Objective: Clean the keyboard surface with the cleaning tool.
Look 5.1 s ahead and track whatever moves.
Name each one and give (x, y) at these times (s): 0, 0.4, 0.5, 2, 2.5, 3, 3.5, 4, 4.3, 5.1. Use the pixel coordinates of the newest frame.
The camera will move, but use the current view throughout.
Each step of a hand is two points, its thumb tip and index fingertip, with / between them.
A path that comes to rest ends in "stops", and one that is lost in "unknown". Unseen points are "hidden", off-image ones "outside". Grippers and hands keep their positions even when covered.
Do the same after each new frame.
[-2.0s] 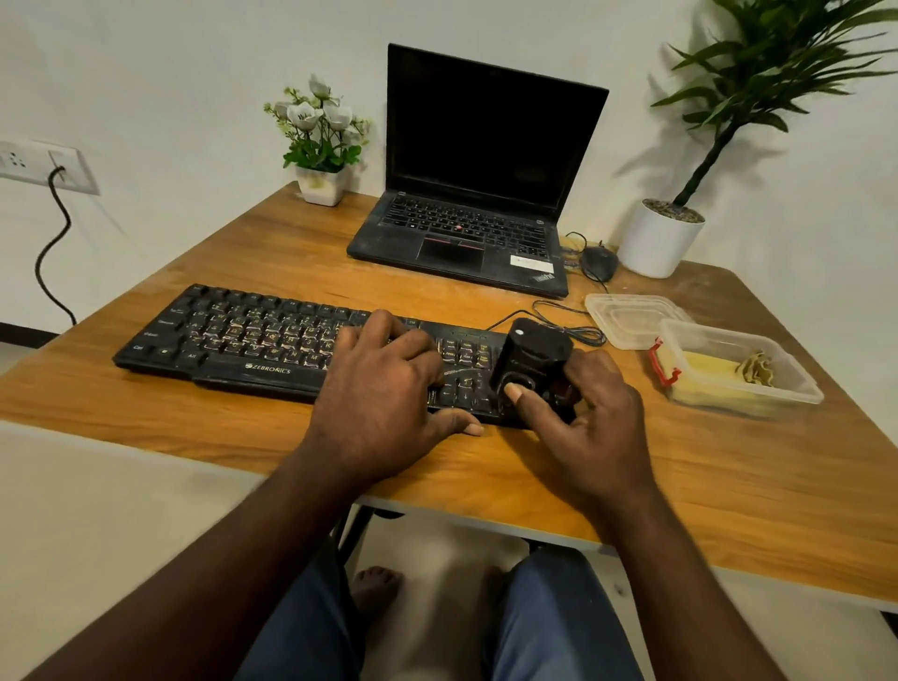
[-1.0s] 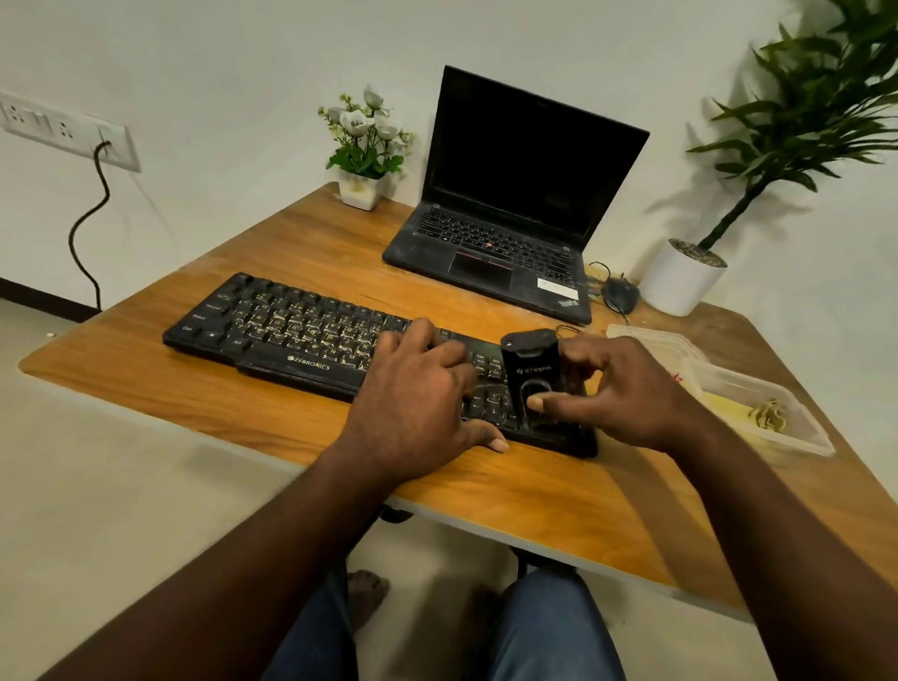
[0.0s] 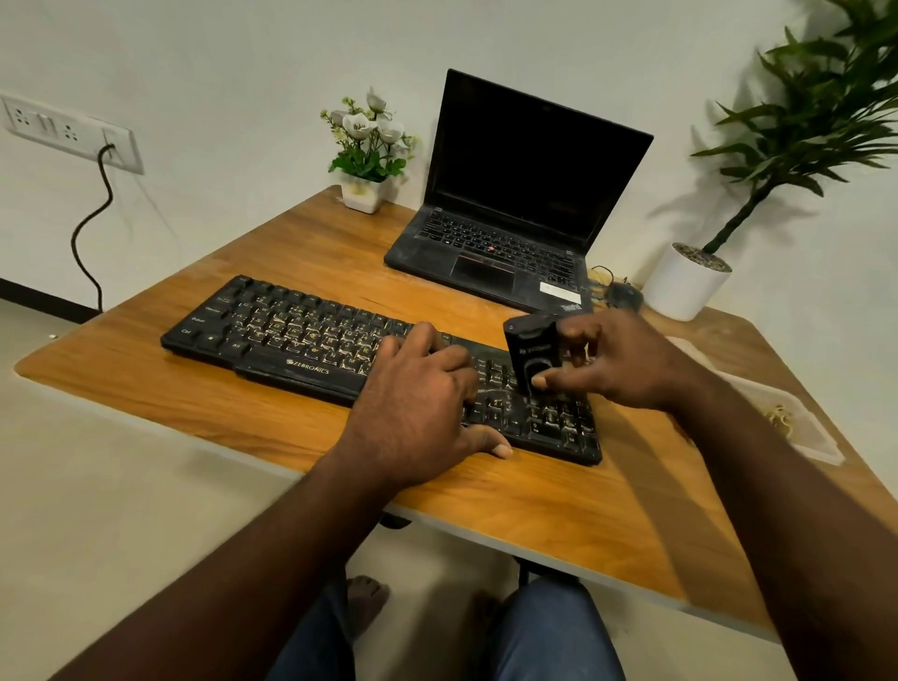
black keyboard cleaning brush: (535, 354) (544, 325) (543, 337) (535, 329) (545, 318) (605, 366) (606, 366) (586, 359) (544, 364) (551, 360)
left hand: (521, 445)/(470, 399) (521, 442)/(471, 399) (525, 439)/(471, 399) (539, 448)/(500, 404) (537, 448)/(497, 404) (546, 445)/(495, 406) stops
right hand: (541, 379)/(539, 357) (541, 346)/(544, 316) (541, 356)/(545, 329) (530, 351)/(542, 316) (538, 336)/(558, 298) (585, 393)/(597, 358) (586, 391)/(600, 363) (570, 386)/(580, 346) (530, 385)/(542, 356) (549, 391)/(548, 349)

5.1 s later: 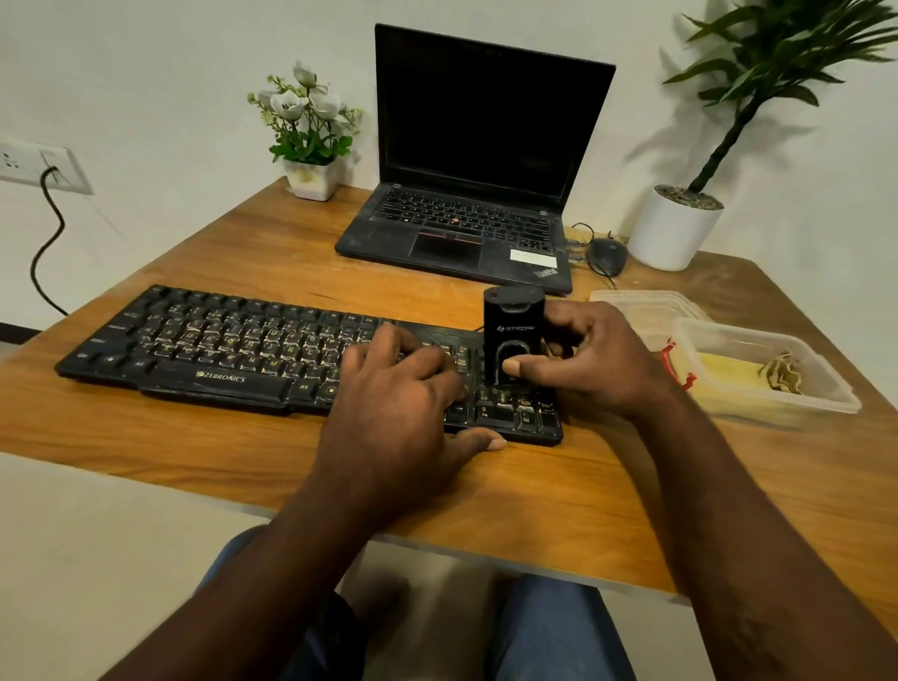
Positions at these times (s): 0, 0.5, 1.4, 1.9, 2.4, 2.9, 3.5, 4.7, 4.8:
black keyboard cleaning brush: (514, 334) (516, 336) (505, 354) (504, 356) (547, 335) (565, 334) (569, 318) (546, 338) (545, 342)
right hand: (515, 369)/(509, 323) (518, 370)/(512, 329) (501, 380)/(510, 355) (490, 383)/(501, 351) (535, 369)/(539, 332) (555, 372)/(557, 333) (554, 348)/(562, 297) (546, 365)/(545, 335) (546, 370)/(549, 352)

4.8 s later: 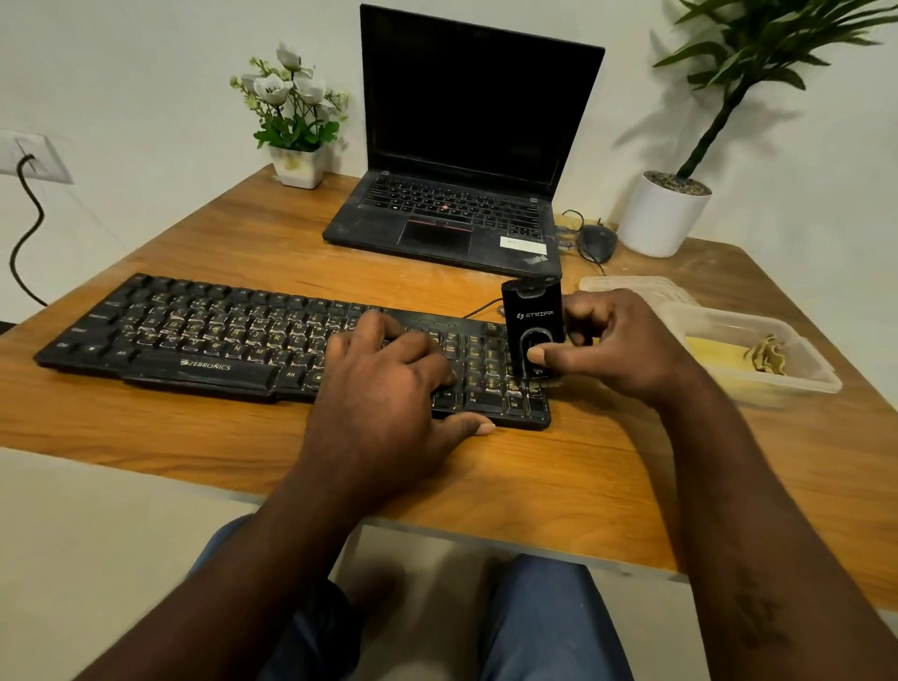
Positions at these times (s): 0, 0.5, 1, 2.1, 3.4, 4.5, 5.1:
black keyboard cleaning brush: (533, 327) (541, 309) (538, 326) (550, 295) (535, 325) (525, 347) (538, 349)
right hand: (534, 355)/(538, 337) (531, 336)/(537, 293) (537, 354)/(539, 332) (546, 311)/(570, 262) (543, 345)/(543, 305) (533, 361)/(528, 329) (545, 368)/(543, 340)

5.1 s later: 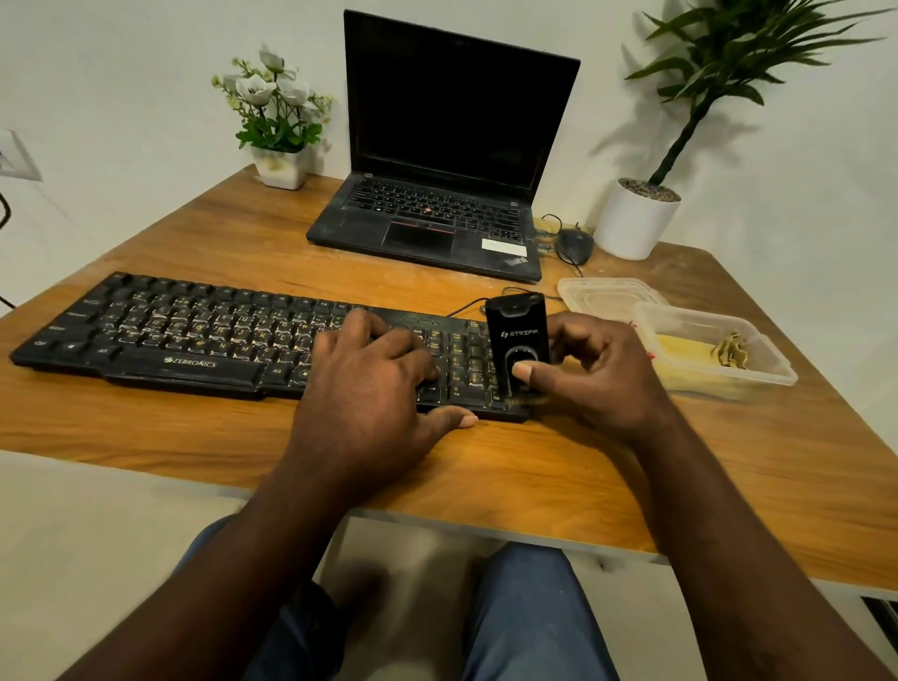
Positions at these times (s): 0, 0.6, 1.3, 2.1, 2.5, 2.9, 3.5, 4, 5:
black keyboard cleaning brush: (519, 344) (530, 340) (554, 316) (538, 348) (537, 331) (524, 342) (556, 324) (553, 335) (560, 348)
right hand: (525, 362)/(524, 336) (530, 364)/(533, 336) (544, 342)/(554, 314) (535, 369)/(538, 331) (532, 351)/(538, 315) (525, 360)/(526, 319) (546, 344)/(561, 312) (546, 362)/(560, 322) (547, 372)/(568, 338)

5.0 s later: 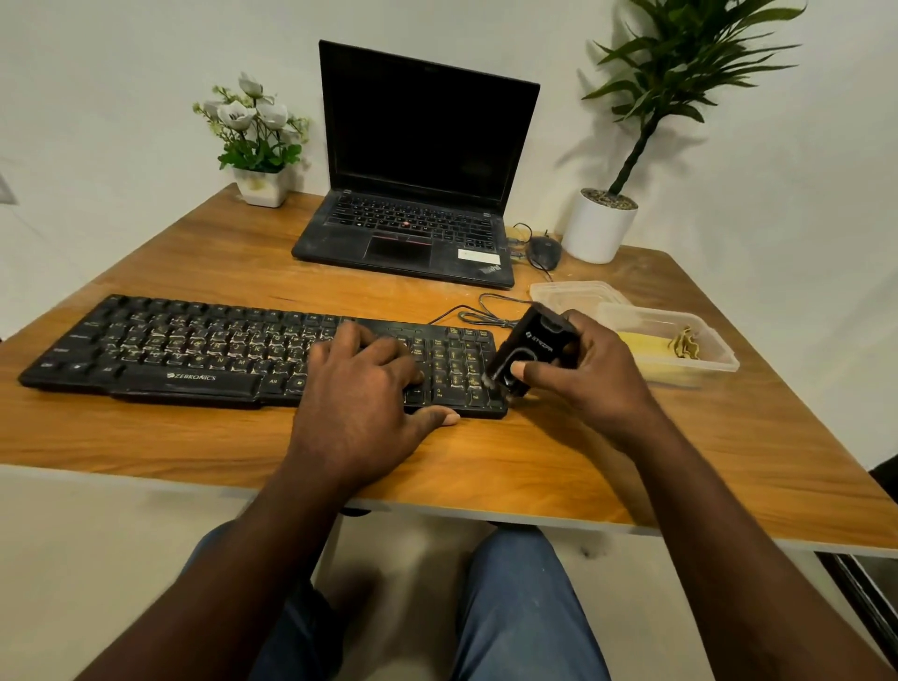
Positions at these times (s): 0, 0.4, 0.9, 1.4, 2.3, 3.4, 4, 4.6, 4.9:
black keyboard cleaning brush: (530, 348) (525, 350) (524, 375) (496, 313) (437, 307) (486, 327) (485, 337) (484, 341) (503, 333)
right hand: (520, 370)/(538, 339) (519, 375)/(531, 340) (522, 400)/(520, 354) (486, 333)/(496, 293) (430, 328)/(439, 291) (476, 345)/(483, 305) (474, 351)/(492, 313) (470, 357)/(487, 316) (489, 347)/(506, 311)

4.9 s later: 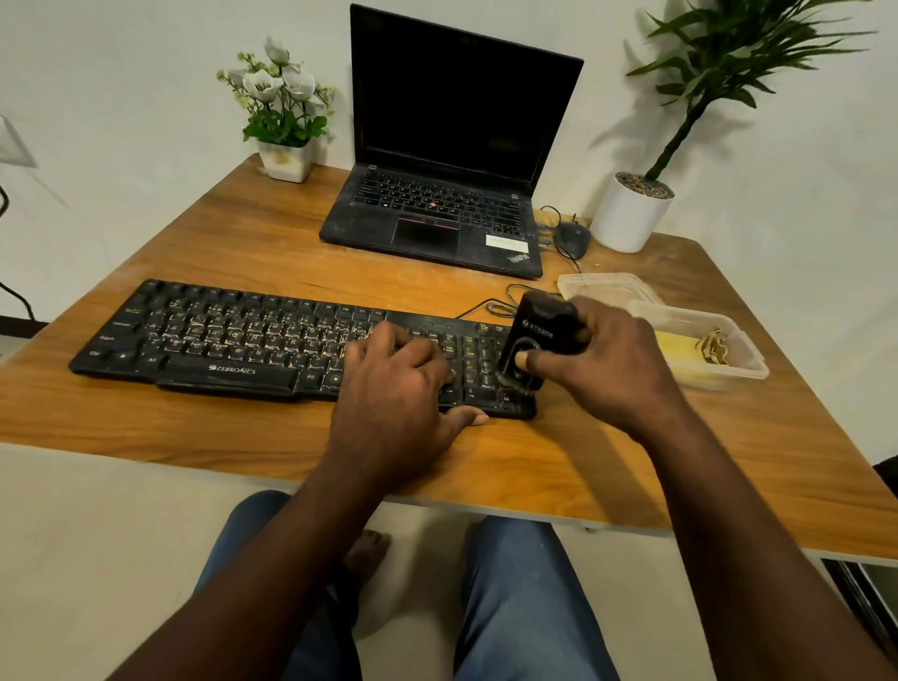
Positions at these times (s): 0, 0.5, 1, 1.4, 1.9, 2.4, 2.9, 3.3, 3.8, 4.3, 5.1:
black keyboard cleaning brush: (537, 340) (526, 344) (528, 348) (519, 310) (521, 318) (486, 328) (488, 368) (518, 353) (516, 348) (487, 346) (478, 309)
right hand: (523, 354)/(541, 317) (516, 368)/(517, 322) (525, 377)/(528, 334) (524, 312)/(545, 241) (514, 338)/(528, 250) (482, 354)/(506, 262) (488, 387)/(487, 337) (517, 377)/(520, 327) (510, 377)/(506, 326) (492, 373)/(484, 330) (477, 332)/(480, 287)

